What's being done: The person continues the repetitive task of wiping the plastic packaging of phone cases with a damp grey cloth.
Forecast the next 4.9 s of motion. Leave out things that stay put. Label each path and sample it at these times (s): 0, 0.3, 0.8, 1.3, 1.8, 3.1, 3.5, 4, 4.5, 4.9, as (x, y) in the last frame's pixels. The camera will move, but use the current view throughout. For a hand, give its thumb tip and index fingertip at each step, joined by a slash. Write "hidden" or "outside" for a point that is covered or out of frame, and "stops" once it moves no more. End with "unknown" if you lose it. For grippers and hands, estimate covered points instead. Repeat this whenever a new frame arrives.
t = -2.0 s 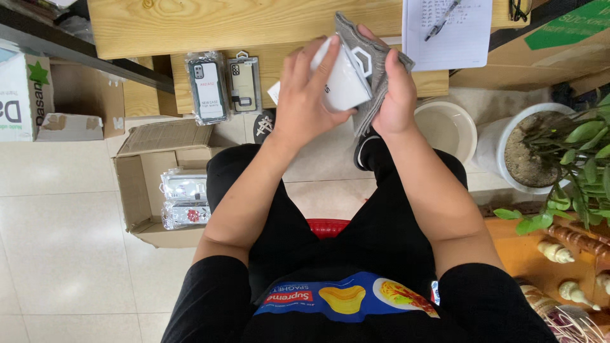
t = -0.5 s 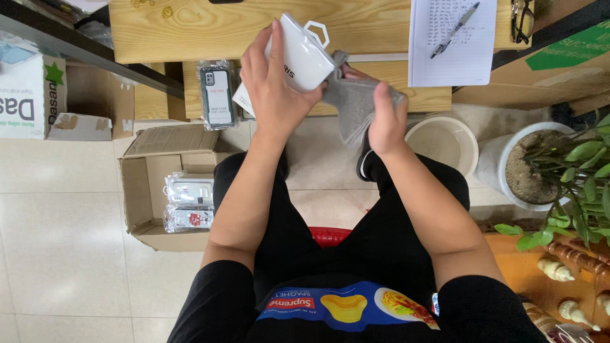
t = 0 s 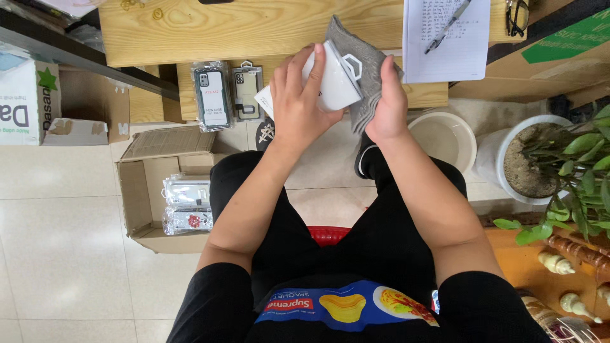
grey cloth: (367, 71) (357, 81) (377, 67) (358, 86) (333, 62) (328, 65) (303, 111) (319, 126) (326, 126) (328, 127)
packaged blue-edged phone case: (319, 84) (300, 68) (320, 74) (305, 68) (330, 121) (319, 113) (291, 80) (234, 62) (276, 72) (272, 72)
white plastic hang tab: (352, 67) (326, 43) (348, 51) (318, 36) hidden hidden hidden (167, 33) (220, 54) (205, 54)
left hand: (339, 104)/(319, 52) (328, 86)/(287, 35) (346, 109)/(317, 43) (331, 94)/(290, 36) (322, 93)/(350, 93) (307, 68)/(348, 76) (250, 47)/(305, 36) (174, 70)/(191, 29) (248, 112)/(218, 50) (232, 117)/(206, 61)
right hand: (389, 61)/(353, 46) (372, 77)/(352, 67) (421, 55)/(379, 37) (394, 78)/(358, 66) (326, 124)/(324, 63) (338, 114)/(322, 60) (292, 161)/(272, 123) (344, 119)/(318, 98) (349, 92)/(325, 76) (352, 98)/(330, 77)

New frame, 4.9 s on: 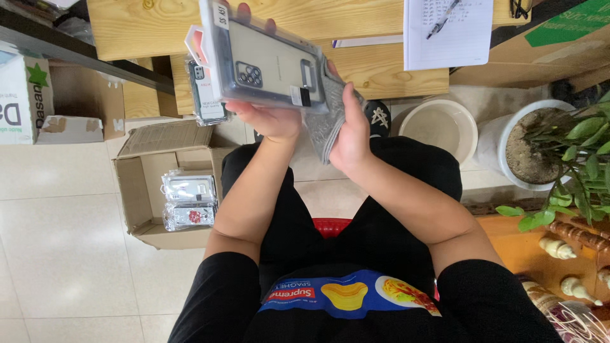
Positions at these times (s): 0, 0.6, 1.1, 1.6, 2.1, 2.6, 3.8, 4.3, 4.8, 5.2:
grey cloth: (327, 119) (309, 130) (325, 82) (343, 88) (333, 50) (281, 110) (362, 11) stops
packaged blue-edged phone case: (267, 62) (252, 56) (284, 46) (276, 53) (334, 104) (258, 42) (274, 27) (318, 90) (309, 106) (323, 115)
white plastic hang tab: (196, 45) (176, 24) hidden hidden hidden hidden outside (329, 17) (338, 41) (345, 48)
left hand: (227, 111)/(198, 53) (195, 84)/(200, 23) (235, 21)/(277, 6) (243, 41)/(285, 10) (325, 72)/(359, 78) (209, 30)/(264, 7) (303, 60)/outside (301, 67)/(330, 55) (298, 75)/(327, 36) (311, 98)/(342, 82)
right hand: (351, 88)/(327, 67) (315, 104)/(304, 93) (315, 102)/(313, 91) (372, 58)/(361, 72) (328, 113)/(332, 36) (280, 154)/(264, 120) (370, 42)/(382, 21) (336, 58)/(340, 36) (354, 65)/(349, 65) (376, 53)/(370, 58)

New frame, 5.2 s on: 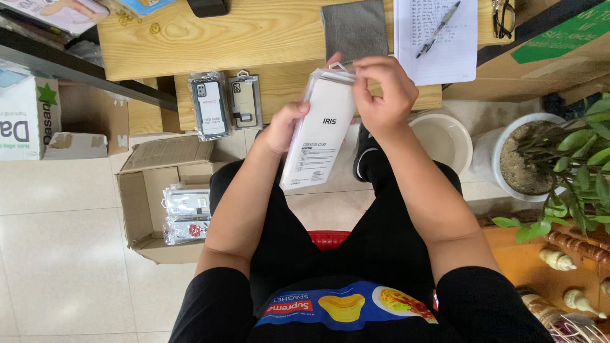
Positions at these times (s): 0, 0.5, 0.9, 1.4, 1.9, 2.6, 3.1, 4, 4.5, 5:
packaged blue-edged phone case: (319, 129) (330, 108) (325, 105) (333, 103) (307, 91) (340, 109) (345, 109) (326, 85) stops
white plastic hang tab: (338, 68) (345, 66) (342, 66) (352, 62) (378, 73) (369, 75) (361, 75) (339, 66) (333, 69) (322, 75)
left hand: (307, 113)/(337, 99) (338, 123)/(335, 66) (329, 124)/(332, 63) (343, 131)/(340, 71) (301, 95)/(282, 40) (349, 134)/(346, 73) (368, 146)/(328, 59) (356, 127)/(296, 44) (351, 120)/(300, 48) (352, 111)/(298, 46)
right hand: (366, 72)/(361, 77) (348, 88)/(343, 64) (341, 93)/(341, 58) (371, 73)/(359, 59) (405, 72)/(390, 64) (383, 66)/(374, 69) (379, 70)/(369, 72) (352, 86)/(354, 87) (346, 91)/(347, 89) (349, 105)/(338, 90)

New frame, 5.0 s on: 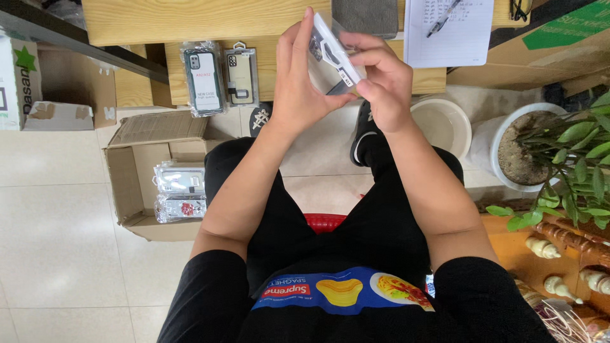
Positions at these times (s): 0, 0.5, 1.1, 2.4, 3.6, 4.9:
grey cloth: (366, 16) (366, 16) (366, 16) (366, 16) (326, 51) (318, 103)
packaged blue-edged phone case: (332, 59) (334, 82) (324, 108) (329, 110) (302, 86) (252, 48)
white plastic hang tab: (331, 51) (319, 36) (345, 38) (349, 43) (314, 9) hidden
left hand: (360, 93)/(306, 17) (346, 103)/(326, 27) (324, 94)/(346, 49) (330, 99)/(333, 84) (288, 53)/(320, 41) (220, 43)/outside
right hand: (360, 86)/(348, 69) (358, 71)/(366, 33) (352, 67)/(350, 68) (355, 59)/(365, 68) (322, 76)/(327, 57) (333, 96)/(311, 88)

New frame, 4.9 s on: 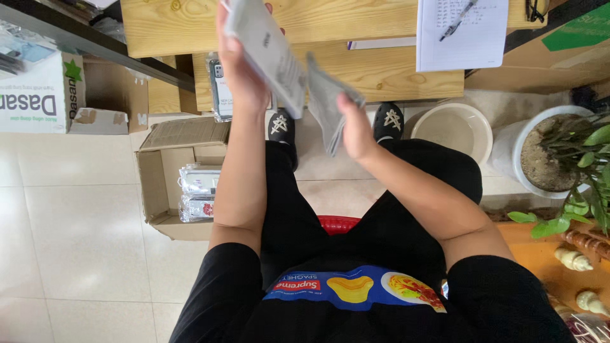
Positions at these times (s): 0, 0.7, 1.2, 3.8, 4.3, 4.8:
grey cloth: (329, 103) (362, 62) (343, 86) (435, 7) (399, 34) (402, 33)
packaged blue-edged phone case: (267, 52) (354, 71) (284, 50) (307, 15) stops
packaged dark-edged phone case: (270, 80) (270, 80) (270, 80) (364, 37) (359, 53) (323, 54)
left hand: (240, 49)/outside (353, 115)/(336, 32) (243, 22)/(235, 10) (364, 101)/(359, 87) (328, 107)/(360, 68) (297, 51)/(345, 40)
right hand: (344, 98)/(324, 90) (356, 68)/(341, 49) (363, 69)/(352, 75) outside (386, 37)/(375, 30) (448, 21)/outside

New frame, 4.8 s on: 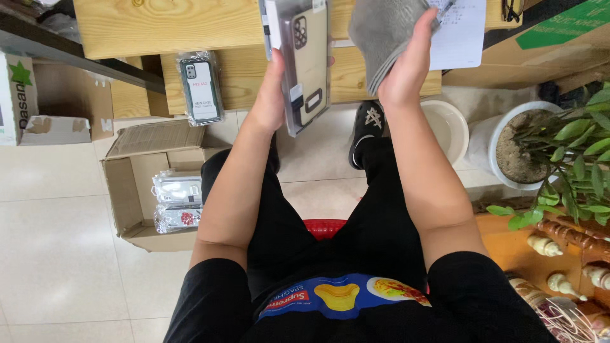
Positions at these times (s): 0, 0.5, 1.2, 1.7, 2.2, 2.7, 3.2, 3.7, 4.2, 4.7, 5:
grey cloth: (383, 36) (336, 41) (329, 90) (292, 115) (356, 49) (308, 90) (311, 121) (351, 41) (322, 77) (292, 120) (291, 114)
packaged dark-edged phone case: (305, 62) (325, 103) (322, 60) (255, 46) (330, 81) (308, 52) (244, 41) (334, 102) (317, 62) (267, 48) (246, 44)
left hand: (275, 56)/(325, 42) (315, 67)/(339, 43) (277, 65)/(337, 64) (202, 38)/(269, 7) (313, 60)/(354, 55) (271, 45)/(326, 30) (201, 27)/outside (326, 72)/(352, 65) (287, 55)/(326, 43) (214, 34)/(277, 7) (188, 29)/outside
right hand: (429, 24)/outside (321, 101)/(312, 41) (309, 144)/(290, 106) (298, 155)/(274, 135) (375, 78)/(359, 31) (291, 140)/(278, 93) (334, 108)/(320, 98) (336, 86)/(341, 28) (296, 129)/(278, 88) (278, 163)/(258, 143) (301, 146)/(283, 123)

